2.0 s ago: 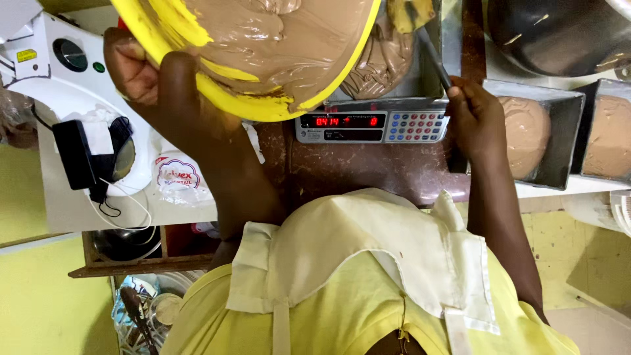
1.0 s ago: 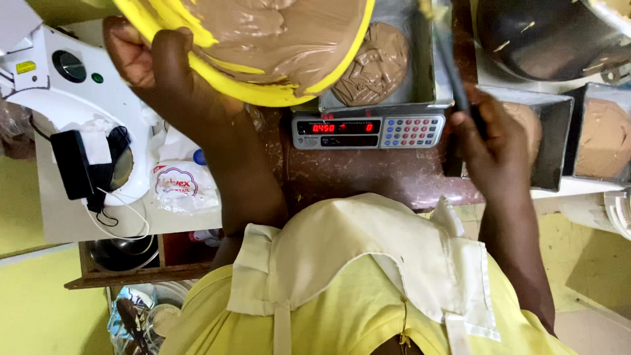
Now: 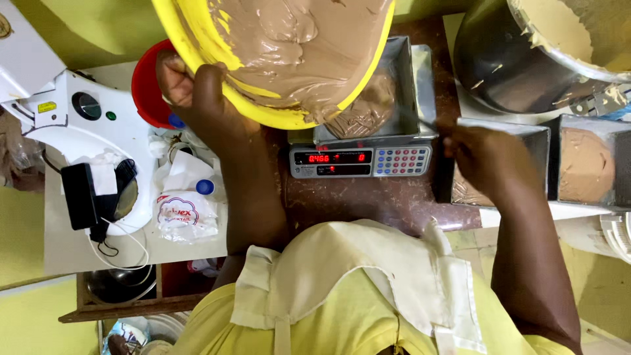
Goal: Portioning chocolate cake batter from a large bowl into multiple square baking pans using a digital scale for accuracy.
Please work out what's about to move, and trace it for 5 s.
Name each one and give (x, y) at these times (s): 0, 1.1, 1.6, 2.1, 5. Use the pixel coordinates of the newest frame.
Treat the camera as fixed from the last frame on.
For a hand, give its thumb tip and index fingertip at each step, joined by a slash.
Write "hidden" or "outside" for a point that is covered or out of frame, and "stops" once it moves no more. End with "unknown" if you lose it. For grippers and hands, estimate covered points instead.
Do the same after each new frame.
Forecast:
yellow plastic batter bowl: (276, 47) hidden (301, 89) (258, 92) (270, 91)
yellow spatula with dark handle: (422, 124) (379, 129) (354, 148) (388, 124) (385, 150)
right hand: (454, 144)/(438, 125) (432, 169)/(420, 146) (410, 177)/(392, 161) (428, 159)/(425, 138) (421, 183)/(419, 164)

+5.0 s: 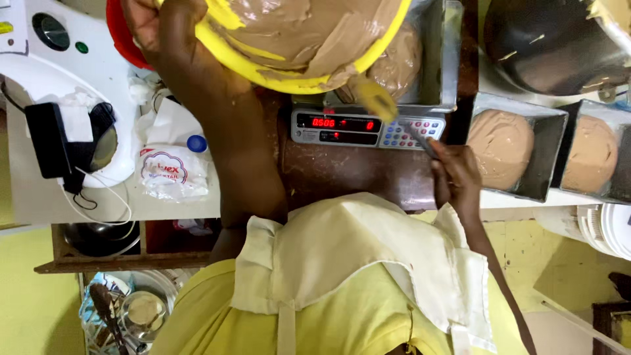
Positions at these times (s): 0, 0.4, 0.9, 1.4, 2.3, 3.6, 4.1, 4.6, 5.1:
yellow plastic batter bowl: (291, 32) (297, 29) (318, 36) (258, 29) (317, 17) outside outside (276, 7) (266, 28)
yellow spatula with dark handle: (399, 120) (377, 109) (352, 107) (411, 89) (349, 88) (449, 69) (421, 56) (415, 98) (444, 70)
left hand: (199, 4)/outside (220, 21)/(191, 34) (248, 25)/(221, 34) (194, 15)/(162, 26) (244, 34)/(213, 43) (183, 24)/(155, 33) (193, 10)/(174, 15) outside/(183, 14) (180, 2)/(151, 3)
right hand: (434, 160)/(434, 140) (431, 151)/(420, 126) (404, 139)/(392, 146) (443, 139)/(446, 112) (395, 127)/(380, 104) (471, 120)/(477, 96) (468, 103)/(466, 80) (444, 143)/(436, 130) (464, 126)/(464, 103)

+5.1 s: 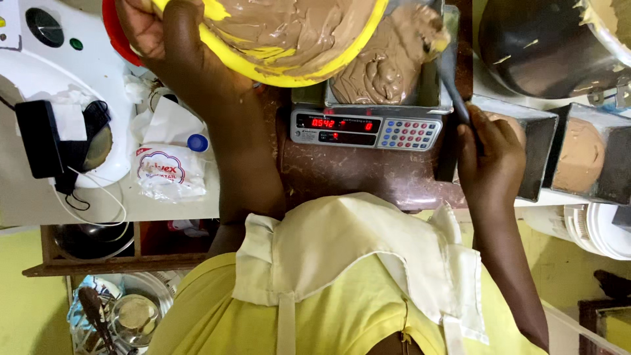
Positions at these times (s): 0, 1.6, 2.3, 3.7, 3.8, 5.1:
yellow plastic batter bowl: (281, 30) (293, 20) (281, 30) (263, 32) (261, 32) (269, 26)
yellow spatula with dark handle: (446, 74) (473, 42) (470, 47) (438, 82) (428, 89) (441, 64)
left hand: (197, 2)/(169, 2) (203, 17)/(176, 20) outside/(166, 5) unknown
right hand: (465, 128)/(465, 106) (535, 78)/(516, 57) (504, 104)/(504, 73) (462, 133)/(457, 123) (450, 136)/(447, 121) (462, 121)/(455, 112)

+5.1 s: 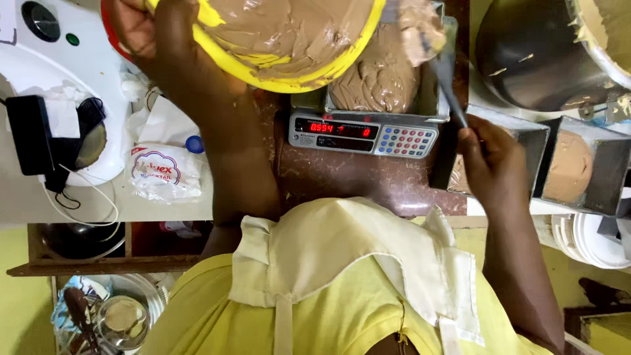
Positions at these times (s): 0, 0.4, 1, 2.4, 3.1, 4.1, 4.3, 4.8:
yellow plastic batter bowl: (278, 32) (307, 20) hidden (255, 34) (332, 27) (470, 176) (357, 176) (363, 127)
yellow spatula with dark handle: (442, 74) (366, 108) (440, 126) (594, 226) (571, 217) hidden hidden hidden
square metal baking pan: (383, 67) (383, 67) (383, 67) (532, 189) stops
square metal baking pan: hidden hidden hidden outside outside outside outside (618, 158)
left hand: outside/(164, 20) outside unknown
right hand: (461, 130)/(453, 121) (422, 159)/(413, 131) (454, 171)/(442, 176) (515, 233)/(514, 247) (532, 233)/(512, 248) (600, 172)/(588, 179) (576, 184)/(580, 183) (622, 228)/outside

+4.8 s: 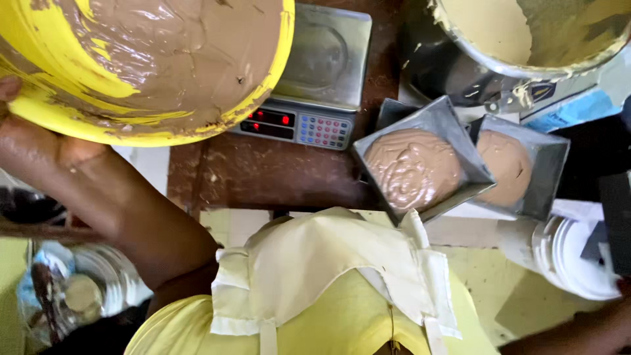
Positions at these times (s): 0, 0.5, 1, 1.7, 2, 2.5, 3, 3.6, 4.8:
yellow plastic batter bowl: (143, 57) (4, 13) outside outside outside outside outside outside outside
yellow spatula with dark handle: hidden (512, 124) (335, 38) (309, 154) (312, 153) (311, 149) (319, 57) hidden outside
square metal baking pan: (501, 141) (277, 106) (203, 29) (171, 32) stops
left hand: (25, 84)/(15, 79) outside outside outside outside outside outside outside outside
right hand: (576, 240)/(599, 244) (444, 168)/(445, 170) (329, 86)/(333, 102) (329, 167)/(327, 162) (331, 162)/(329, 160) (326, 159)/(327, 157) (327, 106)/(336, 94) outside outside

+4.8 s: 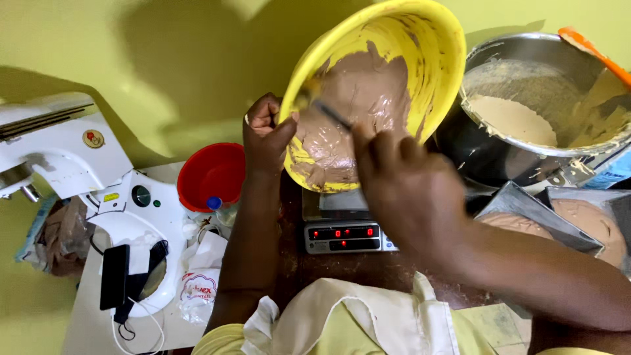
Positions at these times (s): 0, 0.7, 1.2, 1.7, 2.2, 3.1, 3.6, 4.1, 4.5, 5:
yellow plastic batter bowl: (373, 95) (364, 97) (373, 96) (370, 98) (371, 100) (378, 103) (366, 99) (365, 100) (349, 132) (346, 153)
yellow spatula with dark handle: (330, 113) (395, 88) (391, 87) (366, 137) (440, 94) (470, 75) (432, 104) (451, 109) (423, 123) (388, 159)
left hand: (295, 115)/(275, 128) (285, 133)/(263, 143) (296, 138)/(276, 147) (297, 145)/(275, 158) (298, 153)/(278, 163) (308, 152)/(294, 163) (304, 156)/(288, 172) (310, 159)/(293, 176) (313, 159)/(296, 175) (309, 167)/(305, 169)
right hand: (377, 151)/(362, 124) (438, 126)/(425, 92) (446, 119)/(424, 96) (421, 149)/(405, 135) (478, 118)/(459, 101) (505, 99)/(493, 80) (456, 133)/(446, 113) (462, 124)/(482, 136) (459, 155)/(443, 129) (416, 182)/(408, 165)

